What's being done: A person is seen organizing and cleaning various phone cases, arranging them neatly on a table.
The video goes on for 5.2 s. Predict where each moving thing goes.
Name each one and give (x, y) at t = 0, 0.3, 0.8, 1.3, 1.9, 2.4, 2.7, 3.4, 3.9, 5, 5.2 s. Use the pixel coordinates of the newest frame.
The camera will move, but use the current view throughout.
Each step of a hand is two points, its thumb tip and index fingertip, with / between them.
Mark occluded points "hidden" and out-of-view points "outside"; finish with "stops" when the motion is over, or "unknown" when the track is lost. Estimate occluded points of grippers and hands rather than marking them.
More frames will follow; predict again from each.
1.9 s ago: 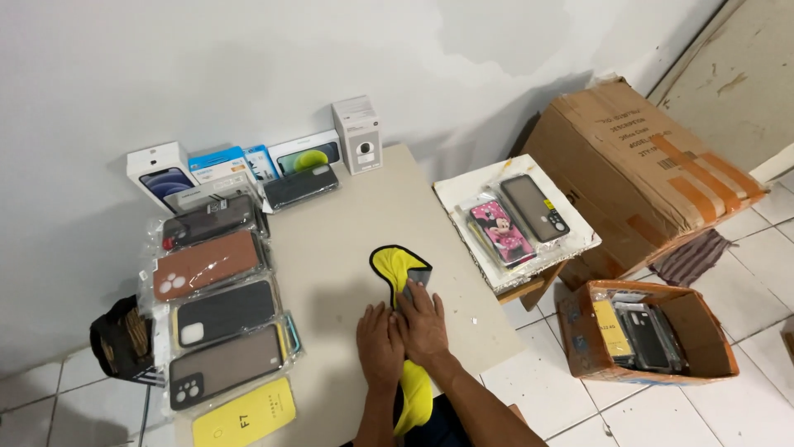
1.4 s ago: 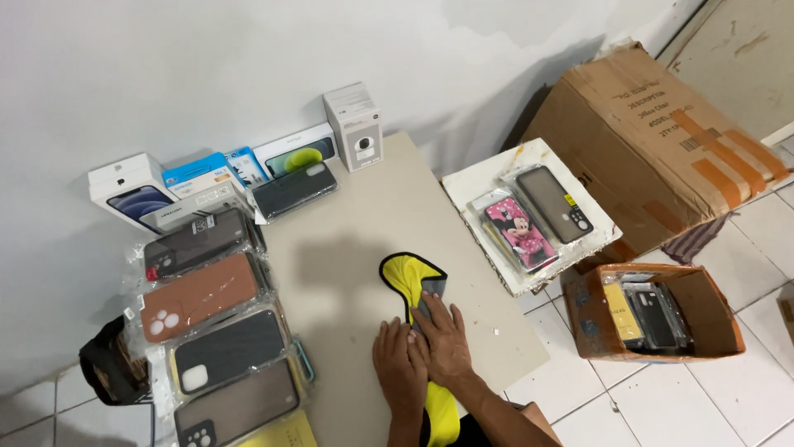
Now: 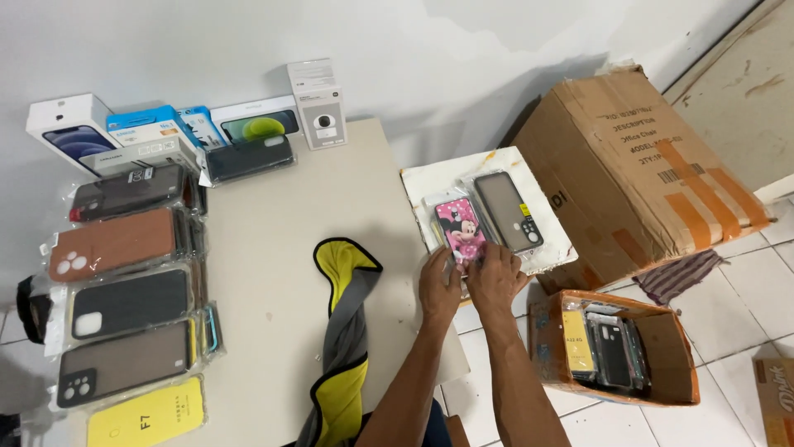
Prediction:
pink Minnie Mouse phone case: (460, 232) (458, 232) (374, 248) (285, 278) (296, 283) (295, 288) (290, 293) (291, 289) stops
yellow and gray cleaning cloth: (344, 338) (344, 338) (344, 338) (344, 338) (344, 338) (344, 338) (344, 338) (344, 338) (344, 338) (346, 358) (347, 355)
left hand: (459, 265)/(452, 248) (456, 269)/(449, 252) (377, 276)/(362, 257) (280, 314)/(272, 295) (302, 333)/(292, 311) (300, 338)/(285, 315) (304, 341)/(300, 324) (308, 336)/(303, 319) (304, 335)/(301, 320) (302, 333)/(304, 318) (305, 331)/(307, 315)
right hand: (472, 262)/(482, 250) (465, 264)/(483, 243) (390, 273)/(398, 253) (303, 302)/(319, 279) (309, 317)/(327, 285) (323, 309)/(329, 288) (306, 320)/(309, 301) (308, 323)/(311, 301) (337, 284)/(348, 270) (333, 290)/(341, 277) (335, 288)/(342, 276)

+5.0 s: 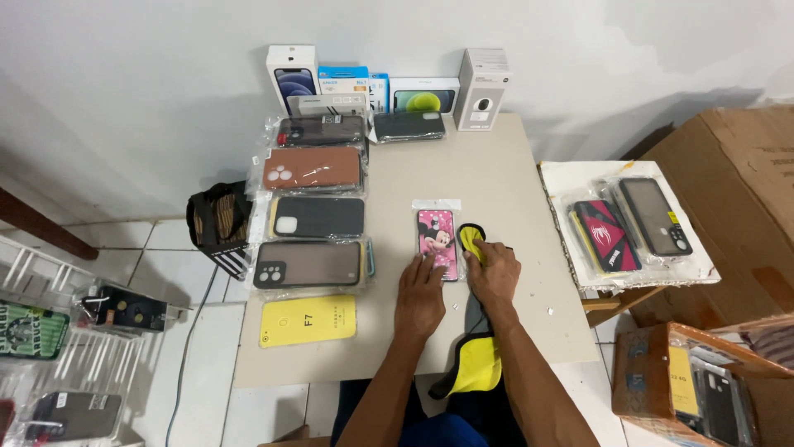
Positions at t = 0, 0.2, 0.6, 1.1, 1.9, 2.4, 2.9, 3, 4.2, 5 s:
left hand: (441, 281)/(445, 268) (441, 281)/(444, 268) (441, 281)/(446, 268) (440, 280)/(444, 267) (438, 280)/(443, 269) (439, 282)/(442, 271) (438, 284)/(438, 272) (437, 284)/(435, 267) (433, 286)/(428, 274) (429, 287)/(428, 276)

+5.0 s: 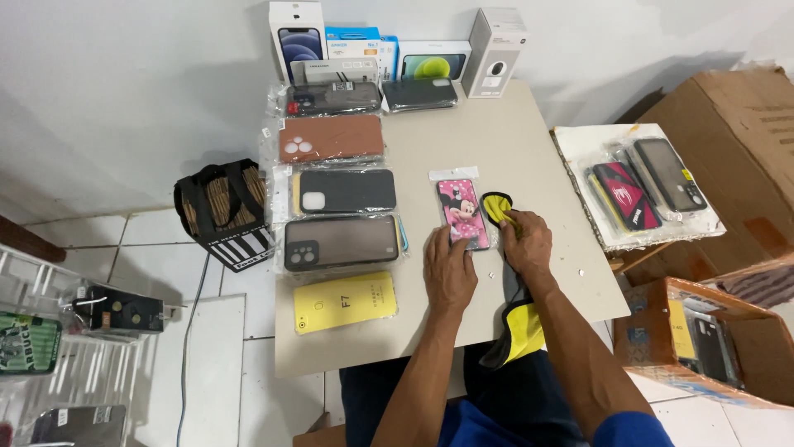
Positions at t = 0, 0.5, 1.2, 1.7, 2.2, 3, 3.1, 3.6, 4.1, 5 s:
yellow and gray cleaning cloth: (512, 282) (513, 283) (510, 283) (511, 287) (513, 290) (500, 262) (504, 262) (506, 282) (519, 307) (515, 305)
right hand: (503, 219)/(505, 213) (503, 221)/(506, 215) (500, 223)/(504, 215) (495, 229)/(498, 216) (499, 221)/(499, 218) (489, 174)/(491, 173) (512, 174)/(510, 173) (477, 206)/(473, 203) (486, 233)/(479, 231) (490, 234)/(496, 219)

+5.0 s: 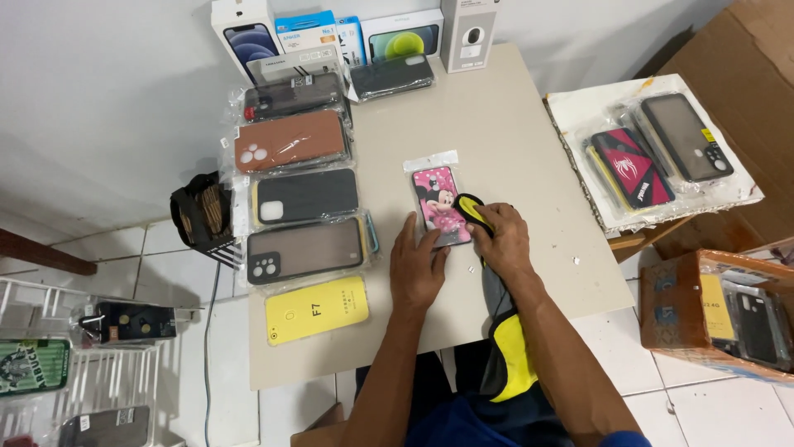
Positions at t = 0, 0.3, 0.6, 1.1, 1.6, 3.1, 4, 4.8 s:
yellow and gray cleaning cloth: (499, 298) (498, 297) (498, 297) (498, 296) (492, 306) (471, 269) (494, 260) (490, 310)
left hand: (446, 248)/(437, 233) (444, 248)/(431, 226) (440, 247)/(434, 230) (439, 246)/(437, 239) (436, 246)/(438, 242) (446, 245)/(439, 244) (461, 243)/(448, 223) (469, 264)/(461, 234)
right hand: (468, 224)/(475, 206) (473, 220)/(477, 209) (473, 219)/(478, 209) (485, 216)/(492, 202) (461, 228)/(464, 223) (428, 173)/(423, 170) (506, 164)/(500, 157) (466, 225)/(465, 221)

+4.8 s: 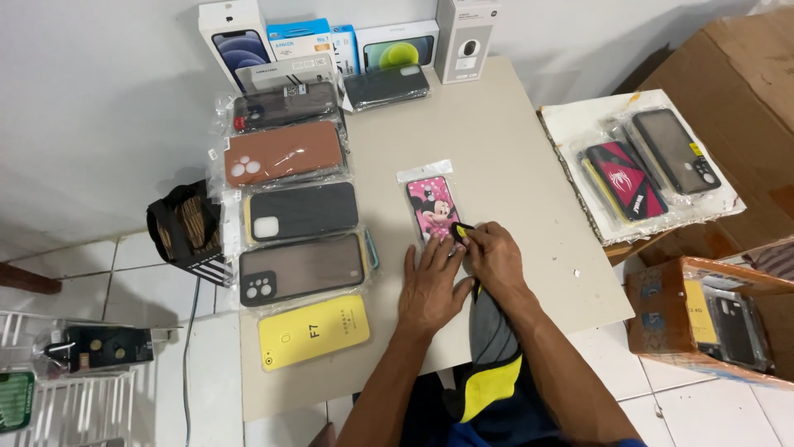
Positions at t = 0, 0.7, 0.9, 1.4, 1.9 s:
yellow and gray cleaning cloth: (491, 327) (475, 283) (486, 285) (508, 332) (479, 283)
right hand: (465, 239)/(463, 235) (443, 185)/(445, 181) (454, 201)/(460, 189) (493, 242)/(487, 236) (447, 195)/(446, 192)

